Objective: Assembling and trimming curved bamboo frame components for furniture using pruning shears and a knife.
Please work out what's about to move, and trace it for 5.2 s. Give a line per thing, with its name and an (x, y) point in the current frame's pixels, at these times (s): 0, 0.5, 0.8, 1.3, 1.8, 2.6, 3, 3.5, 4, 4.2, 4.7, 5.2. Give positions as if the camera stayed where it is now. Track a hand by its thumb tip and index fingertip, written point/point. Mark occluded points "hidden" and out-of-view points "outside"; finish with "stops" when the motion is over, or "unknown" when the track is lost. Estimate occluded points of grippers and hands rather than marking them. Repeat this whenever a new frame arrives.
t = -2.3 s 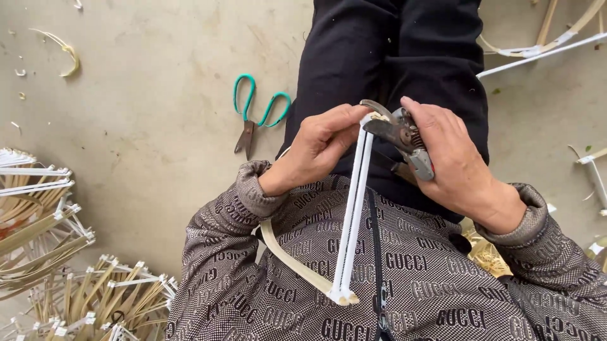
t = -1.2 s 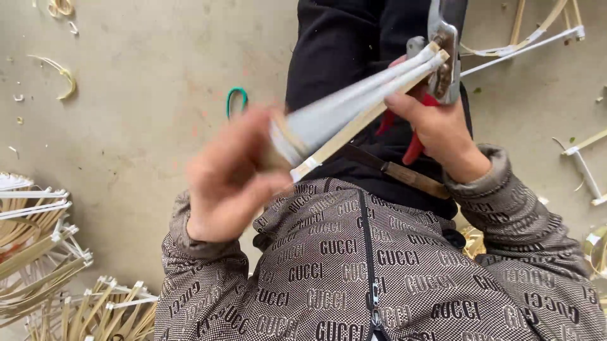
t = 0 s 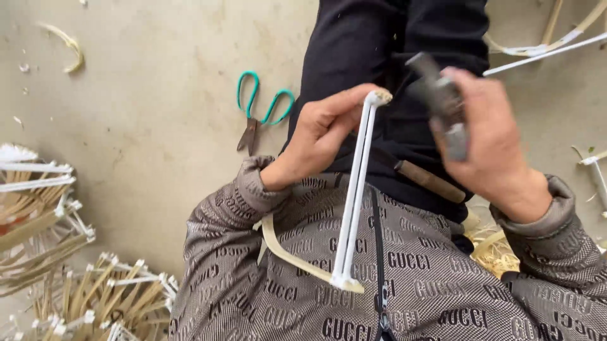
red-handled pruning shears: (444, 104) (414, 133) (408, 123) (400, 79) (386, 79) (386, 79) (386, 79) (386, 79) (386, 79) (386, 79) (378, 82) (562, 93)
U-shaped bamboo frame with white crossbar: (332, 199) (327, 207) (328, 203) (315, 104) (501, 87) hidden hidden hidden hidden hidden hidden hidden
U-shaped bamboo frame with white crossbar: (543, 33) (543, 33) (543, 33) (543, 33) (543, 33) (543, 33) outside (514, 94) (425, 70) (399, 83) (279, 131) (325, 207)
left hand: (361, 111)/(378, 86) (362, 124)/(380, 101) (356, 121)/(373, 97) (268, 20)/(294, 22) (316, 39)/outside (324, 46)/(329, 8) (422, 98)/(443, 48) (467, 182)/(507, 168) (313, 42)/outside (294, 24)/outside (316, 65)/(328, 25) (351, 116)/(366, 93)
right hand: (438, 120)/(450, 69) (409, 138)/(417, 92) (410, 120)/(415, 108) (387, 130)/(404, 54) (557, 122)/(551, 107) outside outside (475, 72)/(488, 65) (475, 137)/(489, 115) (408, 190)/(421, 172) (370, 139)/(373, 79) (488, 82)/(502, 59)

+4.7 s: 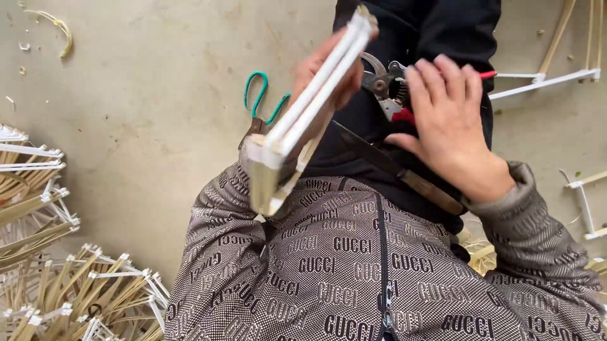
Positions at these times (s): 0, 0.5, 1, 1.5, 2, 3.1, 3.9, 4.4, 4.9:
red-handled pruning shears: (398, 90) (579, 117) (439, 134) (559, 116) (430, 142) (499, 91) (473, 118) (511, 124) (437, 151)
U-shaped bamboo frame with white crossbar: (299, 128) (338, 208) (352, 228) (340, 210) (333, 210) (343, 102) (348, 211) (346, 226) (332, 222)
left hand: (347, 66)/(364, 28) (372, 120)/(390, 99) (384, 128)/(404, 114) (378, 127)/(396, 108) (378, 130)/(397, 111) (268, 55)/(266, 19) (403, 127)/(423, 108) (392, 131)/(412, 112) (385, 135)/(403, 119)
right hand: (386, 146)/(396, 87) (510, 99)/(525, 79) (479, 119)/(487, 102) (492, 119)/(507, 90) (412, 168)/(436, 105) (447, 123)/(445, 85) (442, 133)/(465, 96) (451, 130)/(478, 101) (429, 167)/(444, 112)

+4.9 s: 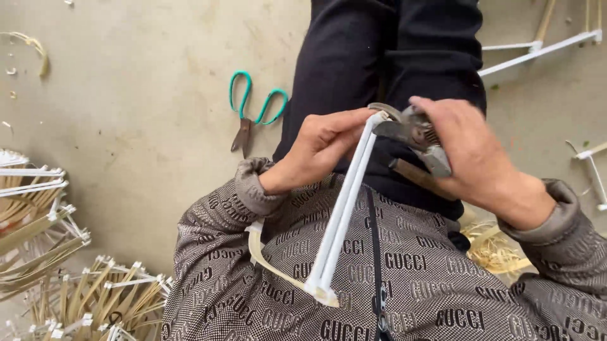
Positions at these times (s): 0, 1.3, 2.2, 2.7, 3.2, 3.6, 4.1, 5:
red-handled pruning shears: (419, 137) (382, 78) stops
U-shaped bamboo frame with white crossbar: (322, 218) (228, 120) outside outside outside outside stops
U-shaped bamboo frame with white crossbar: (555, 33) (555, 33) (555, 33) (555, 33) (555, 33) (555, 33) outside hidden
left hand: (364, 126)/(381, 108) (260, 21)/(282, 5) (368, 101)/(383, 97) (374, 127)/(386, 119) (391, 123)/(423, 57) (343, 66)/(362, 21) (328, 44)/outside unknown
right hand: (414, 154)/(421, 96) (381, 134)/(385, 68) (493, 102)/(487, 80) (492, 100)/(483, 79) outside (556, 17)/outside outside (383, 94)/(417, 21)

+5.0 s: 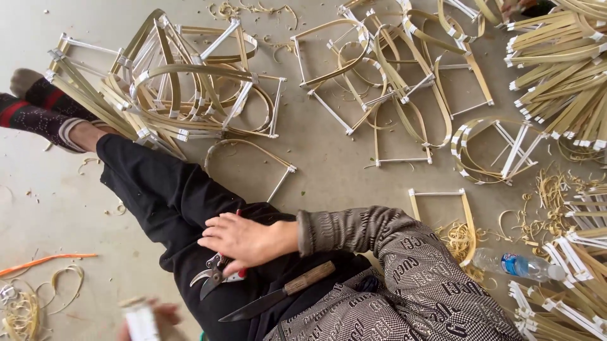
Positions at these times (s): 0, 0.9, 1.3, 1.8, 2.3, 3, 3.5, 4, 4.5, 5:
red-handled pruning shears: (220, 270) (246, 213) (246, 228) (244, 234) (294, 201) (249, 226) (248, 244) (256, 243) (226, 247) (198, 285)
U-shaped bamboo frame with white crossbar: hidden outside outside outside outside (201, 282) outside outside outside (216, 265)
right hand: (227, 275)/(202, 241) (249, 244)/(228, 227) (249, 262)/(229, 240) (246, 267)/(229, 245) (274, 208)/(266, 192) (253, 258)/(237, 237) (253, 273)/(240, 259) (270, 244)/(240, 234) (246, 255)/(214, 223) (226, 270)/(217, 255)

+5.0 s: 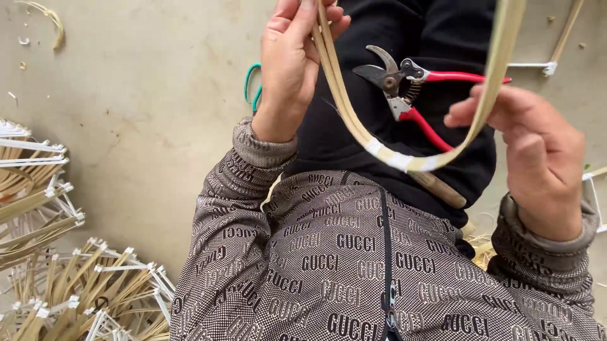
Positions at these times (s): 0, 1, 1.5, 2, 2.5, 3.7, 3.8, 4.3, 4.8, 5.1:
red-handled pruning shears: (413, 90) (466, 116) (424, 145) (425, 122) (407, 86) stops
U-shaped bamboo frame with white crossbar: (413, 81) (339, 213) (339, 215) (345, 224) (280, 113) outside outside hidden hidden hidden
U-shaped bamboo frame with white crossbar: (541, 43) (541, 43) (541, 43) (541, 43) (541, 43) (541, 43) (541, 43) (564, 19) outside (378, 144)
left hand: outside (382, 126)/(403, 108) (378, 130)/(399, 108) (379, 130)/(403, 117) (289, 18)/(300, 31) (416, 98)/(436, 50) (403, 84)/(420, 39) (392, 74)/(410, 36) (496, 165)/(558, 172) (367, 46)/(387, 33)
right hand: (485, 133)/(474, 91) (445, 128)/(459, 97) (418, 158)/(437, 106) (430, 123)/(440, 117) (404, 150)/(416, 84) outside outside (551, 63)/(562, 64) (579, 184)/outside (502, 126)/(542, 37)

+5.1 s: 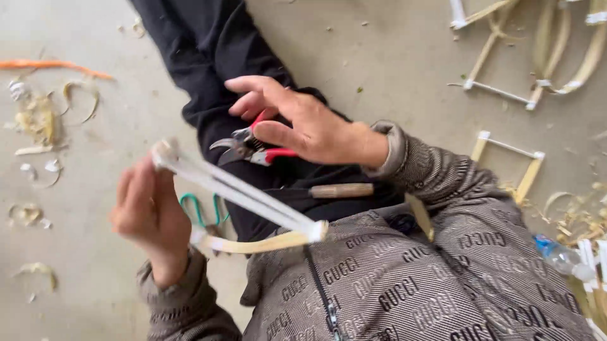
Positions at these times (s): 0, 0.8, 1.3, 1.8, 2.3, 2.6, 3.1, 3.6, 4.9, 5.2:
red-handled pruning shears: (254, 144) (302, 88) (271, 156) (281, 124) (271, 160) (271, 160) (275, 159) (276, 158) (260, 123) (288, 93)
U-shaped bamboo frame with white crossbar: (237, 208) (220, 265) (228, 268) (200, 255) (221, 262) (220, 260) (224, 257) (234, 257) (237, 243) (186, 179)
left hand: (166, 169)/(167, 155) (226, 183)/(228, 164) (233, 182)/(234, 164) (188, 175)/(180, 152) (232, 180)/(233, 157) (231, 182)/(231, 160) (233, 183)/(234, 160) (239, 184)/(240, 162) (207, 174)/(198, 153) (159, 213)/(119, 183)
right hand: (259, 156)/(237, 93) (276, 111)/(270, 85) (286, 153)/(260, 134) (284, 143)/(264, 110) (287, 173)/(250, 140) (289, 172)/(252, 138) (291, 170)/(255, 137) (282, 161)/(263, 142) (278, 135)/(242, 111) (283, 120)/(264, 99)

